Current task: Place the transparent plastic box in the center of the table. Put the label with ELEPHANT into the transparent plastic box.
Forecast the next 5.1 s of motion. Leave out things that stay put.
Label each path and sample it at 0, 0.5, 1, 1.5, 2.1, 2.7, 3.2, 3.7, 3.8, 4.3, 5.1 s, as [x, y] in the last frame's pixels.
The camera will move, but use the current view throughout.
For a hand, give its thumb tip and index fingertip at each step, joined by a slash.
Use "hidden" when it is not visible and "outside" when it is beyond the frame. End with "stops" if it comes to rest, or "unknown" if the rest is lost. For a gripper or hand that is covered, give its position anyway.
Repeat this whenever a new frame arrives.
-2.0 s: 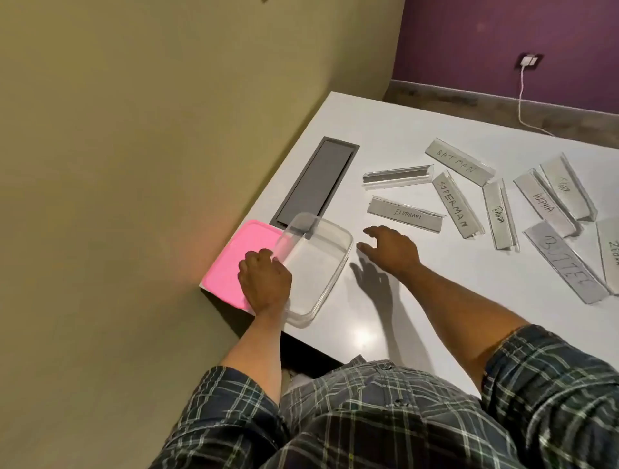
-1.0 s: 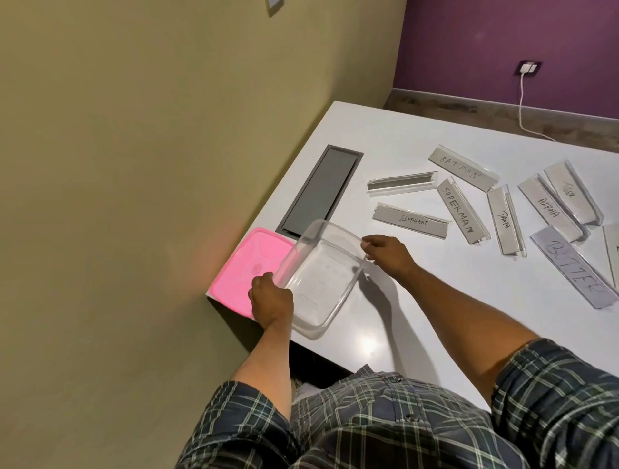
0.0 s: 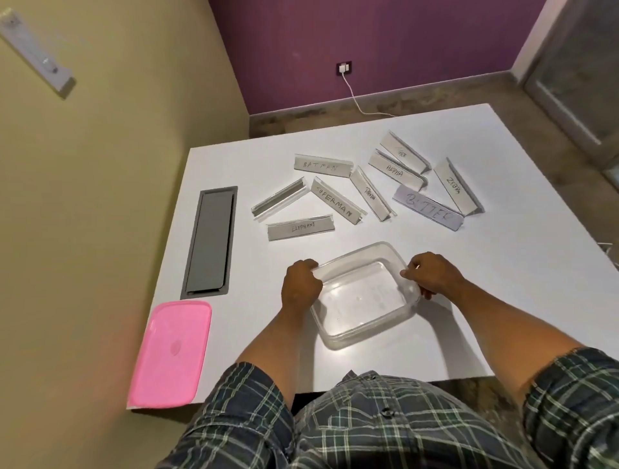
ELEPHANT label: [301, 227] [301, 227] [301, 227] [301, 227] [301, 227] [303, 226] [306, 230] [326, 226] [336, 229] [363, 248] [364, 273]
left hand: [308, 283]/[316, 267] [319, 282]/[324, 265] [316, 273]/[312, 257] [286, 252]/[277, 240] [282, 238]/[268, 230] [289, 230]/[277, 227] [282, 236]/[274, 239] [287, 237]/[291, 244] [297, 236]/[296, 247] [339, 264]/[324, 273] [341, 297]/[324, 285]
right hand: [406, 275]/[414, 281] [414, 288]/[428, 291] [399, 271]/[426, 285] [360, 236]/[368, 233] [327, 225]/[340, 209] [317, 223]/[326, 216] [327, 224]/[336, 208] [353, 232]/[352, 199] [361, 234]/[358, 200] [392, 249]/[380, 221] [390, 277]/[386, 252]

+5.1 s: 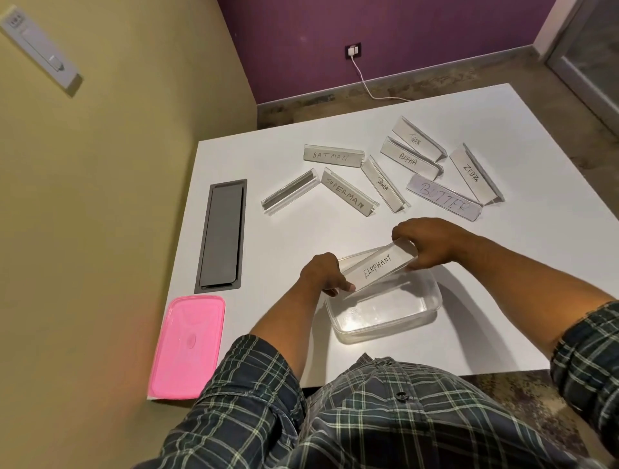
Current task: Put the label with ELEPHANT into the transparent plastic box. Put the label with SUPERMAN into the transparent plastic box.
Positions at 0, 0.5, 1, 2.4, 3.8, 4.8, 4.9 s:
ELEPHANT label: [378, 267] [372, 273] [366, 280] stops
left hand: [355, 292]/[337, 280] [359, 289]/[341, 285] [347, 291]/[332, 276] [341, 300]/[334, 285] [349, 284]/[343, 284] [333, 193]/[323, 172] [335, 190]/[322, 164]
right hand: [405, 272]/[400, 246] [401, 282]/[389, 254] [398, 291]/[390, 271] [397, 271]/[383, 266] [381, 276]/[383, 267] [359, 224]/[379, 204] [358, 224]/[379, 203]

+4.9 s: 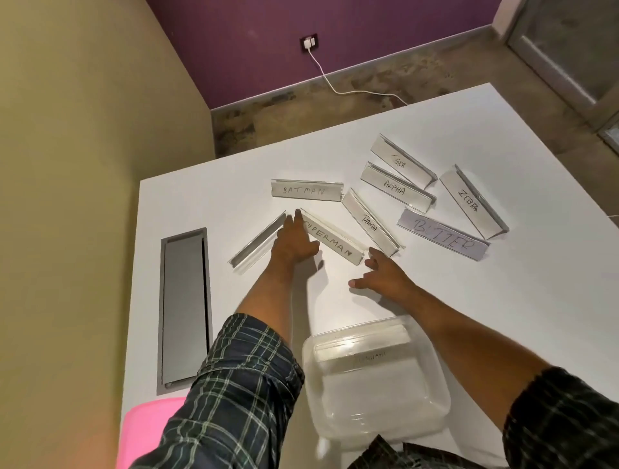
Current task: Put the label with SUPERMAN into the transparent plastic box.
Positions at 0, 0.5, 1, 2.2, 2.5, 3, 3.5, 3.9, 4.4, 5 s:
SUPERMAN label: [332, 238] [332, 237] [336, 250] [383, 372] [382, 380] [378, 388] [373, 392] [374, 393] [374, 397] [382, 399]
left hand: [316, 244]/[295, 211] [322, 234]/[303, 212] [308, 232]/[299, 215] [338, 393]/[320, 382] [338, 404]/[329, 385] [329, 391]/[328, 379] [333, 393]/[332, 377] [330, 397]/[331, 378] [338, 405]/[334, 386] [345, 310]/[347, 291]
right hand: [350, 287]/[369, 251] [351, 278]/[363, 247] [360, 283]/[367, 253] [430, 379]/[416, 341] [430, 392]/[424, 358] [423, 387]/[412, 361] [406, 383]/[397, 367] [393, 378]/[390, 360] [400, 385]/[395, 366] [392, 286]/[400, 298]

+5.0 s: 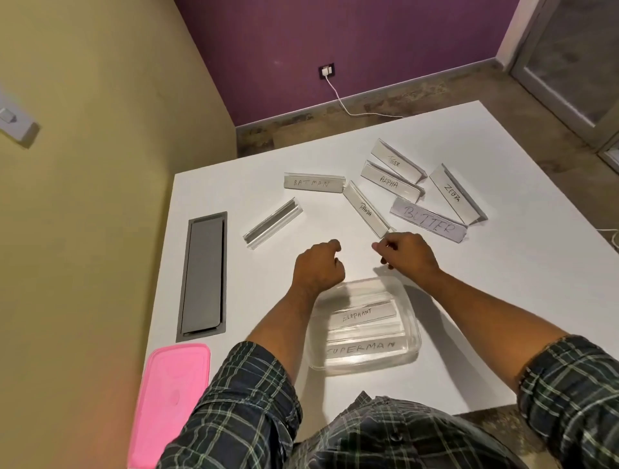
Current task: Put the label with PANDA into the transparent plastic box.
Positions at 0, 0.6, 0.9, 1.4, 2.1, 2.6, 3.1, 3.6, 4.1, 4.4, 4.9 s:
PANDA label: [368, 210] [368, 210] [367, 208] [368, 206] [366, 238] [358, 306] [361, 321] [361, 335] [364, 343] stops
left hand: [336, 263]/[339, 251] [356, 224]/[352, 204] [359, 228]/[365, 202] [367, 233]/[368, 207] [343, 238]/[327, 222] [325, 326]/[311, 310] [322, 351]/[316, 340] [323, 348]/[319, 338] [324, 349]/[324, 340] [324, 349]/[326, 336] [325, 354]/[327, 342]
right hand: [375, 245]/[382, 256] [387, 236]/[391, 219] [389, 230]/[389, 221] [399, 223]/[396, 227] [412, 245]/[405, 246] [407, 292]/[394, 288] [395, 328]/[384, 294] [399, 337]/[390, 319] [394, 339]/[388, 324] [392, 335]/[385, 325] [393, 331]/[383, 323]

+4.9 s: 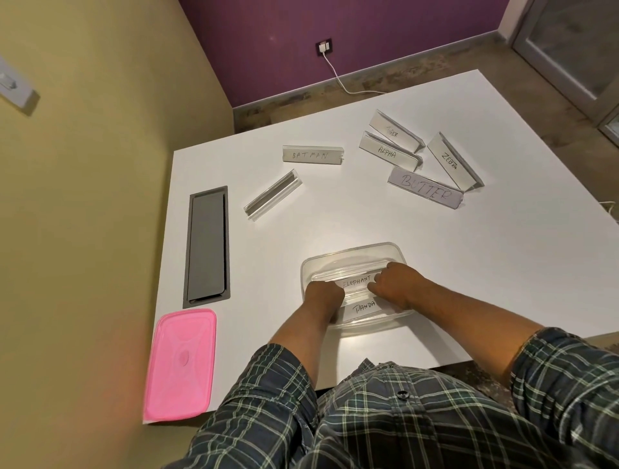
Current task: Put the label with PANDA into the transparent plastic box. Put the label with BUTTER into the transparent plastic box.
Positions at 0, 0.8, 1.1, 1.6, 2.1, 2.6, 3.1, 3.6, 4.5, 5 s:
BUTTER label: [426, 188] [426, 188] [426, 188] [427, 188] [426, 195] [405, 201] [368, 243] [362, 273] [358, 282] [357, 287]
left hand: [326, 313]/[327, 303] [375, 218]/[370, 225] [387, 202]/[386, 189] [409, 180]/[398, 169] [401, 179]/[396, 180] [358, 190]/[357, 194] [319, 245]/[315, 247] [316, 289]/[312, 283] [315, 278]/[321, 277] [320, 280]/[323, 281]
right hand: [390, 290]/[382, 284] [397, 234]/[398, 236] [448, 205]/[456, 197] [448, 208]/[465, 195] [454, 208]/[464, 191] [435, 222]/[442, 195] [406, 249]/[406, 224] [396, 275]/[395, 255] [391, 262]/[379, 261] [385, 265]/[379, 266]

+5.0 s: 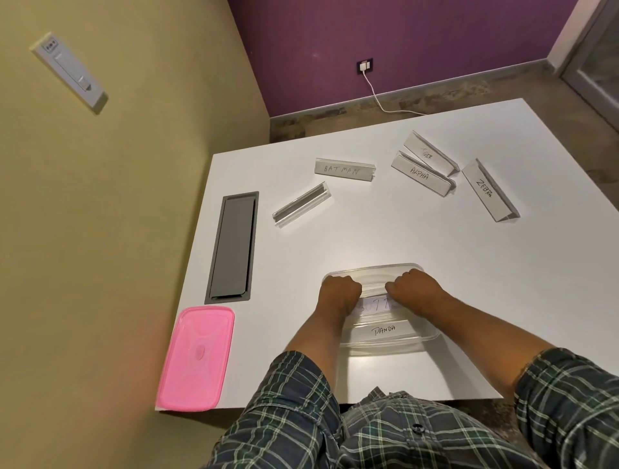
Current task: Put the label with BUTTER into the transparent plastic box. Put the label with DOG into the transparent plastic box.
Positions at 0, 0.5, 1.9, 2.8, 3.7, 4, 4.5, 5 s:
DOG label: [302, 204] [302, 204] [300, 203] [303, 211] [346, 240] [350, 242] [348, 229] [347, 252]
left hand: [340, 294]/[342, 294] [349, 295]/[344, 297] [281, 223]/[274, 219] [276, 231]/[281, 223] [312, 239]/[310, 230] [315, 234]/[312, 226] [346, 212]/[339, 230] [350, 239]/[353, 243]
right hand: [407, 287]/[400, 287] [396, 287]/[395, 285] [308, 199]/[325, 180] [333, 202]/[331, 190] [383, 256]/[384, 231] [388, 262]/[394, 241] [378, 266]/[399, 254] [381, 264]/[388, 224]

